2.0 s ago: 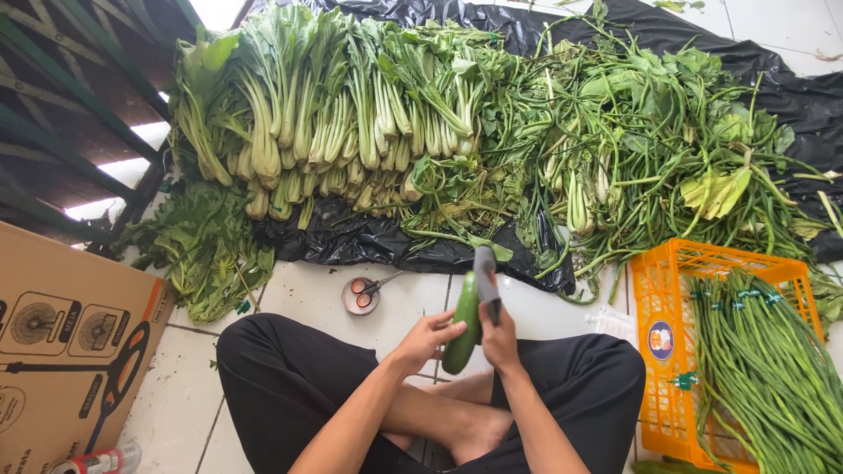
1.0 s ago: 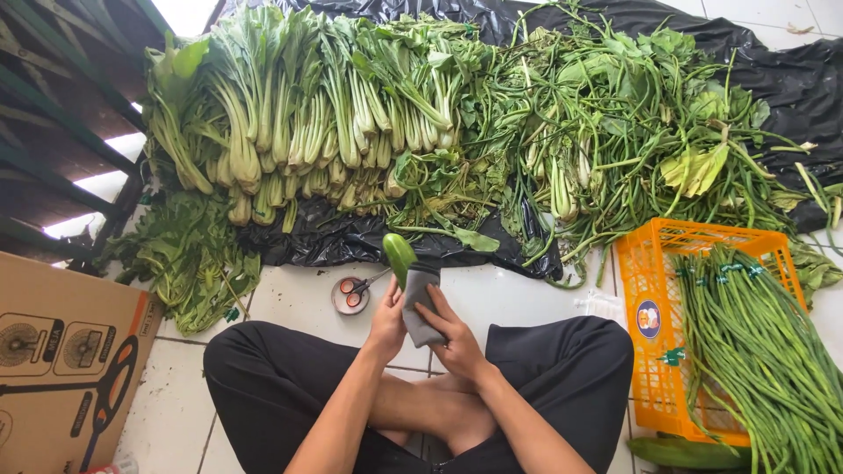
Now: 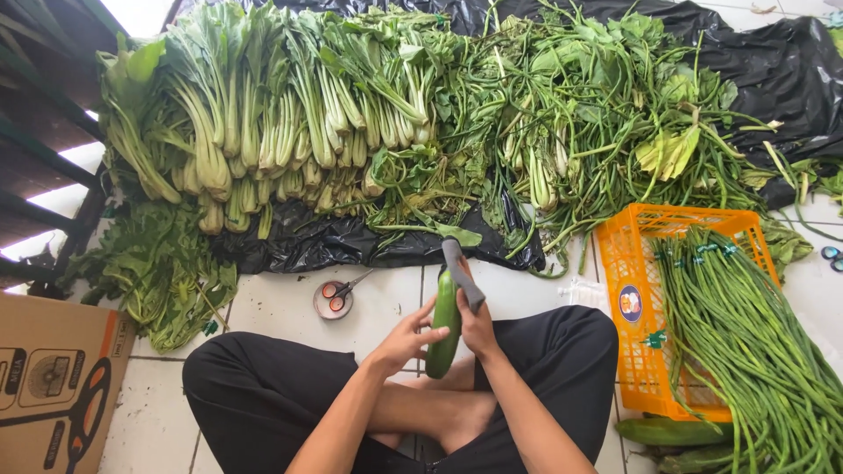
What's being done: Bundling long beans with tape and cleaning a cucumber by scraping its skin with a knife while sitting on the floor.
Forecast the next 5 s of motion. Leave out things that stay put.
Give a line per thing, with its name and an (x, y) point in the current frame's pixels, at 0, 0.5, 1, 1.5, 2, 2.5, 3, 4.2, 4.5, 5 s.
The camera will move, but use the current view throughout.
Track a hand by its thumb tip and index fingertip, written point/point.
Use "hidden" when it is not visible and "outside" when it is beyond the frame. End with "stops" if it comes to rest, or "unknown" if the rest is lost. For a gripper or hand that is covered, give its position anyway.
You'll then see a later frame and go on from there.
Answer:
green cucumber: (445, 324) (417, 312) (399, 295) (434, 320) (417, 305) (419, 306) (438, 329) (420, 323) (388, 304) (404, 320)
grey cloth: (461, 273) (437, 290) (426, 300) (452, 280) (436, 291) (433, 289) (455, 275) (448, 283) (398, 307) (418, 295)
left hand: (449, 327)/(432, 290) (421, 307)/(406, 287) (406, 294)/(380, 278) (437, 321)/(420, 291) (419, 302)/(403, 282) (419, 303)/(401, 284) (442, 328)/(428, 294) (420, 313)/(421, 286) (371, 290)/(388, 278) (404, 310)/(401, 280)
right hand: (456, 279)/(440, 275) (432, 309)/(425, 303) (424, 310)/(411, 297) (445, 287)/(433, 281) (429, 296)/(419, 283) (426, 303)/(421, 279) (448, 282)/(440, 268) (440, 301)/(443, 274) (401, 332)/(390, 303) (414, 320)/(412, 286)

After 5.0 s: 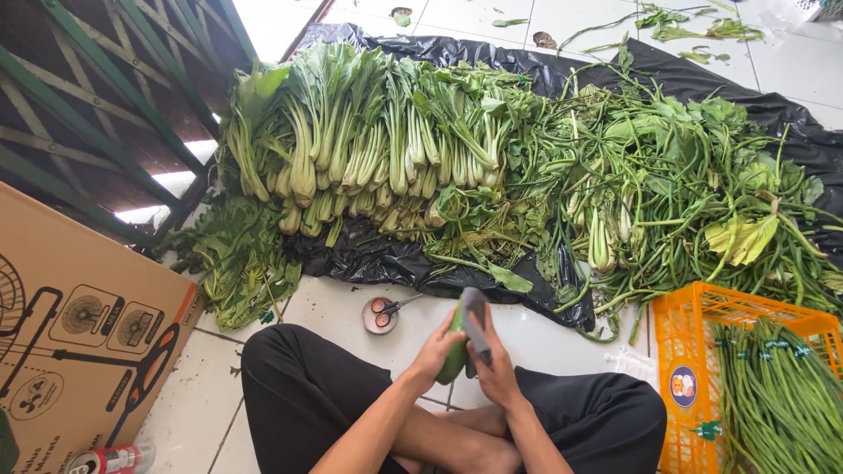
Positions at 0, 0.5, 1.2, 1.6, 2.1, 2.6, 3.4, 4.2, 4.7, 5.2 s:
green cucumber: (456, 345) (468, 349) (488, 379) (427, 298) (477, 361) (469, 349) (481, 351) (470, 342) (481, 367) (452, 325)
grey cloth: (474, 323) (499, 314) (518, 322) (450, 335) (503, 312) (491, 319) (499, 319) (487, 319) (509, 317) (461, 331)
left hand: (458, 336)/(457, 307) (465, 338)/(469, 314) (484, 372)/(492, 344) (428, 311)/(421, 292) (472, 354)/(475, 326) (467, 346)/(465, 318) (473, 349)/(477, 323) (464, 341)/(463, 319) (482, 363)/(479, 335) (450, 334)/(454, 320)
right hand: (466, 346)/(469, 314) (488, 333)/(491, 307) (521, 333)/(521, 309) (450, 366)/(445, 329) (497, 333)/(500, 308) (483, 340)/(486, 308) (488, 340)/(492, 309) (478, 343)/(481, 312) (502, 328)/(502, 305) (463, 355)/(456, 328)

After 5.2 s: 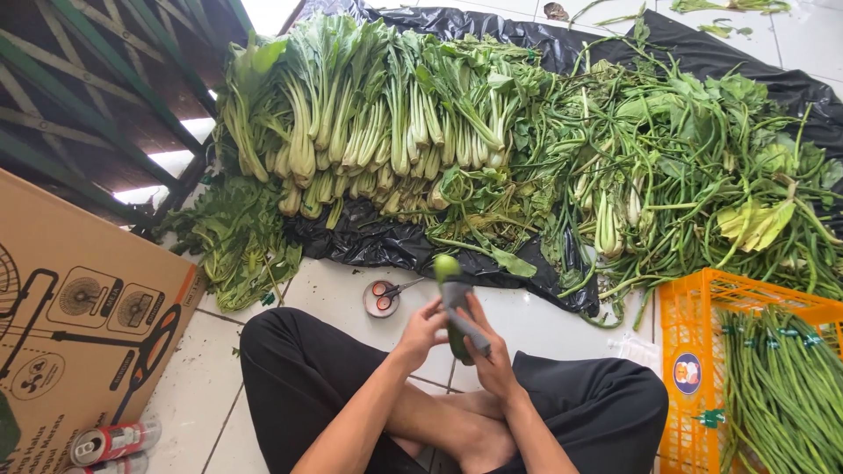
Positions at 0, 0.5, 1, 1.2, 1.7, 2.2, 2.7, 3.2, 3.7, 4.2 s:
green cucumber: (453, 308) (442, 305) (474, 338) (435, 305) (474, 340) (483, 347) (472, 311) (663, 338) (786, 357) hidden
grey cloth: (462, 315) (467, 325) (492, 306) (462, 326) (489, 305) (503, 299) (495, 313) (633, 327) (806, 365) (732, 331)
left hand: (452, 317)/(456, 303) (440, 303)/(450, 301) (466, 325)/(469, 321) (428, 301)/(442, 301) (471, 329)/(477, 330) (478, 324)/(483, 313) (464, 310)/(465, 293) (502, 341)/(502, 307) (521, 372)/(521, 336) (524, 364)/(524, 340)
right hand: (464, 338)/(457, 311) (468, 343)/(461, 316) (486, 325)/(481, 311) (463, 342)/(456, 313) (478, 329)/(483, 298) (492, 322)/(499, 291) (487, 335)/(496, 304) (677, 325)/(665, 334) (797, 377)/(826, 354) (716, 365)/(730, 328)

